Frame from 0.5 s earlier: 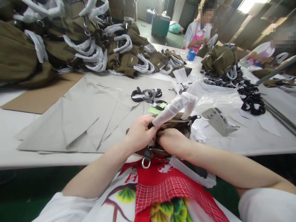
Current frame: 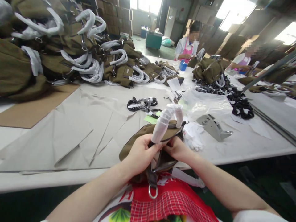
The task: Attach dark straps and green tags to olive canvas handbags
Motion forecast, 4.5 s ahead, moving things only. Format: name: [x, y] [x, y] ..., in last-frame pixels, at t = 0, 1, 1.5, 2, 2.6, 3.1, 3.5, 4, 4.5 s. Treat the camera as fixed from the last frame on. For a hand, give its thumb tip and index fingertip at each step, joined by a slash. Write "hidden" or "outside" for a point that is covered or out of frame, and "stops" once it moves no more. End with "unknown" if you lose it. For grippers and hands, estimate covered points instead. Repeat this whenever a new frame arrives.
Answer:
olive canvas handbag: [150, 148] [155, 149] [150, 151] [145, 143] [165, 142] [138, 168] [147, 156] [147, 152] [145, 155]
white paper hang tag: hidden hidden hidden hidden hidden hidden [181, 119] [182, 110] [171, 120]
left hand: [164, 142]/[164, 144] [157, 139]/[155, 141] [155, 141]/[154, 143] [162, 162]/[171, 156] unknown
right hand: [162, 146]/[154, 145] [157, 158]/[160, 163] [152, 170]/[156, 179] [155, 157]/[155, 165] [161, 173]/[157, 171] [144, 160]/[143, 157] [178, 125]/[174, 120] [174, 123]/[169, 120] [166, 134]/[162, 131]

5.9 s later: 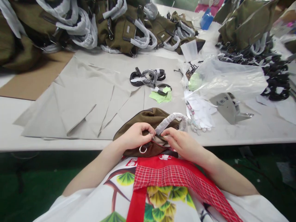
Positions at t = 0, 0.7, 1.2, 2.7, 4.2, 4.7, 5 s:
plastic-wrapped coiled dark strap: [149, 77] [149, 77] [149, 77] [149, 77] [154, 122] [157, 119] [157, 120]
left hand: [153, 137]/[154, 137] [157, 133]/[156, 136] [154, 139]/[156, 138] [147, 116]/[148, 116] [141, 133]/[143, 122] [144, 122]/[147, 126] [143, 127]/[148, 126]
right hand: [165, 137]/[162, 139] [164, 143]/[168, 151] [159, 143]/[163, 150] [151, 127]/[152, 132] [153, 132]/[153, 138] [147, 138]/[149, 142] [148, 139]/[151, 143]

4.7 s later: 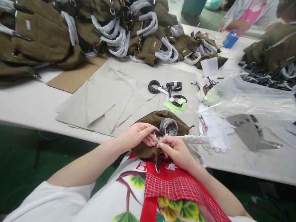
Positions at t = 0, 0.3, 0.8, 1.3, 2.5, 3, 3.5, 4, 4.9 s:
left hand: [158, 129]/[159, 133] [156, 133]/[160, 133] [155, 137]/[159, 137] [158, 131]/[161, 130] [165, 139]/[164, 140] [165, 141]/[165, 145] [166, 143]/[164, 147] [166, 143]/[163, 147] [162, 134]/[158, 137]
right hand: [158, 145]/[159, 149] [159, 146]/[161, 151] [159, 145]/[160, 150] [163, 143]/[165, 135] [167, 146]/[169, 143] [167, 144]/[168, 143] [168, 144]/[168, 146] [169, 144]/[168, 148] [181, 158]/[180, 156]

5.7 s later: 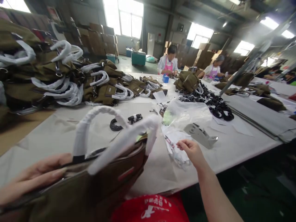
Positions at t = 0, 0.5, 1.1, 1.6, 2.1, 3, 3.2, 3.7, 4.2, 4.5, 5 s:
leopard-print charm with ring and cord: hidden hidden [162, 110] [164, 112] [156, 156] [153, 162] [151, 163] [135, 166] [136, 165] [142, 161] [150, 167]
right hand: [178, 142]/[177, 145] [160, 119]/[160, 120] [160, 112]/[162, 112] [167, 110]/[167, 114] [159, 153]/[160, 160] [154, 157]/[153, 164] [152, 158]/[151, 166] [142, 169]/[139, 159] [140, 169]/[137, 157] [145, 159]/[144, 157] [149, 157]/[147, 159]

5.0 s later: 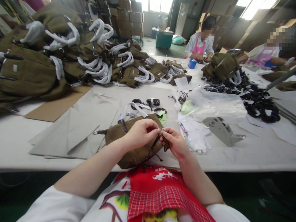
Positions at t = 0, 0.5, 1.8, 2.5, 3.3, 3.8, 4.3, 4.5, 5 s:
olive canvas handbag: [133, 141] [133, 141] [136, 144] [134, 146] [151, 124] [151, 123] [144, 135] [142, 142] [146, 140]
leopard-print charm with ring and cord: [163, 141] [167, 138] [144, 129] [143, 130] [145, 129] [145, 128] [149, 128] [158, 122] [165, 117]
left hand: [161, 130]/[159, 134] [164, 123]/[160, 128] [137, 118]/[136, 123] [136, 120]/[136, 125] unknown
right hand: [163, 132]/[161, 134] [166, 127]/[164, 132] [140, 119]/[140, 122] [138, 123]/[137, 126] [140, 120]/[141, 123] [143, 119]/[142, 123] [147, 119]/[145, 120] [151, 117]/[152, 116] [166, 114]/[165, 114]

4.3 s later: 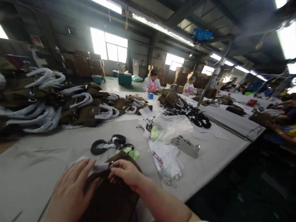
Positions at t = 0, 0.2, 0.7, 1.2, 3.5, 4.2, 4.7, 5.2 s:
olive canvas handbag: [111, 191] [107, 205] [113, 198] [111, 200] hidden hidden hidden hidden
olive canvas handbag: [88, 115] [88, 115] [88, 115] [88, 115] [86, 116] [71, 131] [79, 146] [117, 173]
leopard-print charm with ring and cord: [117, 178] [128, 164] [135, 153] [124, 155] hidden hidden hidden hidden
right hand: [112, 168]/[111, 168] [118, 162]/[120, 159] [135, 150]/[135, 149] [126, 164]/[129, 165] unknown

